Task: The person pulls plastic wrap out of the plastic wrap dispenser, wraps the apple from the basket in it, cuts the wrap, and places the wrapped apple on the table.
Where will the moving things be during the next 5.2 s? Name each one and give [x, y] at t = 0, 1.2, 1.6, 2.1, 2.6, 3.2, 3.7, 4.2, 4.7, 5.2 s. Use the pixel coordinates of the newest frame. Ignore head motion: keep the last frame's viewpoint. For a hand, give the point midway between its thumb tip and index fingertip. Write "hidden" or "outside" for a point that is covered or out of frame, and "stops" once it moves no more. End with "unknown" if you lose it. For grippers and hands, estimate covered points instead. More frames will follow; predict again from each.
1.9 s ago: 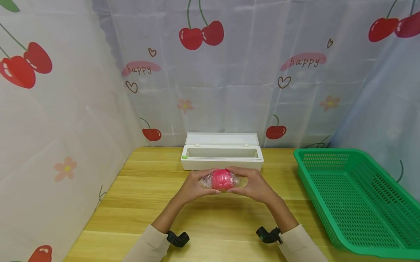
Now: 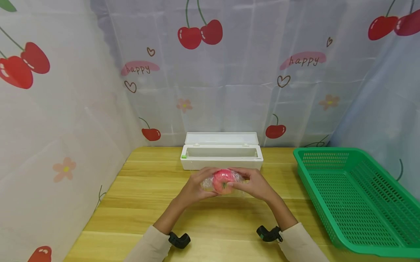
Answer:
left hand: [222, 183] [221, 182] [220, 182] [221, 185] [221, 187] [221, 190] [220, 190] [221, 186] [194, 158] [191, 154]
right hand: [230, 177] [229, 182] [229, 183] [228, 184] [229, 186] [229, 189] [227, 189] [228, 185] stops

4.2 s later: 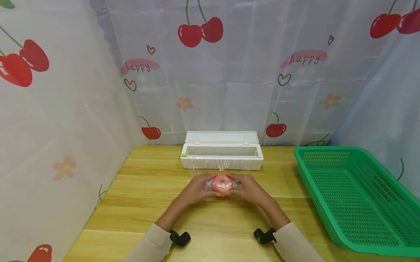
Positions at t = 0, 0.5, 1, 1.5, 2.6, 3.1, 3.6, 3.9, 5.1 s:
green slide cutter: [184, 155] [184, 155] [184, 155] [184, 155] [184, 155] [184, 155] [183, 156] [186, 155] [218, 156]
left hand: [221, 184] [194, 157] [191, 153] stops
right hand: [228, 184] [228, 183] [227, 183] [227, 182] [198, 157] [188, 157] [187, 156] [189, 157] [226, 157]

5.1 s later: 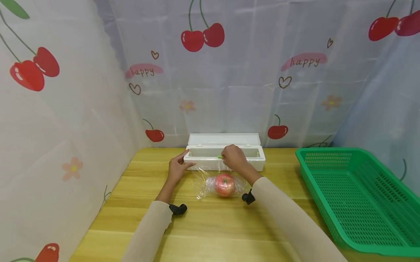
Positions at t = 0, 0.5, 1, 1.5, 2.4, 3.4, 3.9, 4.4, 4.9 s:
green slide cutter: [220, 157] [225, 157] [235, 157] [244, 156] [258, 156] [262, 157] stops
left hand: [193, 156] [193, 156] [194, 156] [194, 155] [193, 155] [193, 157] [195, 166] [201, 166] [200, 167]
right hand: [228, 158] [233, 158] [241, 160] [249, 156] [263, 156] [268, 159] [256, 167] [251, 166] [250, 166]

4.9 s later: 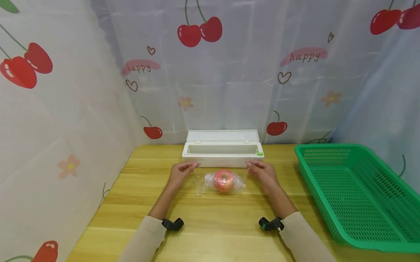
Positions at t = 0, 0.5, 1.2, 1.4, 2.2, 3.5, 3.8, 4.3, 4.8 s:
red apple: [224, 181] [224, 181] [224, 181] [224, 181] [224, 181] [224, 179] [223, 178] [222, 171] [223, 166]
sheet of clear plastic wrap: [222, 178] [222, 180] [222, 181] [222, 181] [223, 182] [223, 179] [223, 178] [222, 171] [223, 166]
left hand: [198, 165] [198, 173] [196, 179] [194, 178] [213, 165] [224, 179] [223, 177] [222, 170] [222, 166]
right hand: [249, 163] [254, 167] [256, 177] [260, 176] [243, 166] [228, 179] [227, 177] [227, 169] [229, 167]

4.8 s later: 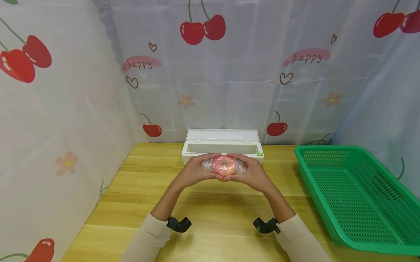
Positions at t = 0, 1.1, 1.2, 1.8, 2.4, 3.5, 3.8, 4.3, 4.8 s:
red apple: [224, 166] [229, 162] [229, 162] [231, 161] [233, 159] [224, 163] [222, 163] [218, 166] [215, 167]
sheet of clear plastic wrap: [224, 166] [230, 162] [230, 162] [233, 161] [235, 160] [227, 163] [226, 163] [221, 167] [218, 167]
left hand: [222, 166] [221, 161] [221, 161] [224, 159] [226, 159] [217, 151] [214, 150] [207, 150] [204, 152]
right hand: [229, 167] [235, 161] [235, 160] [236, 159] [237, 158] [229, 162] [228, 163] [223, 165] [221, 167]

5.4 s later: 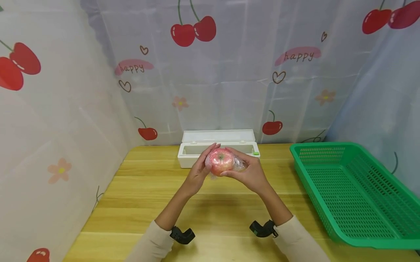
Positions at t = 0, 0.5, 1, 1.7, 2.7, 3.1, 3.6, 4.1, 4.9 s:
red apple: [220, 161] [220, 160] [217, 159] [218, 158] [219, 158] [227, 166] [230, 168] [228, 167] [225, 173]
sheet of clear plastic wrap: [223, 162] [222, 160] [219, 159] [218, 158] [218, 158] [226, 167] [229, 168] [227, 167] [225, 173]
left hand: [215, 153] [219, 156] [216, 155] [216, 154] [218, 155] [224, 162] [228, 165] [226, 161] [224, 169]
right hand: [225, 161] [226, 158] [224, 159] [227, 154] [231, 153] [242, 145] [240, 148] [238, 149] [234, 159]

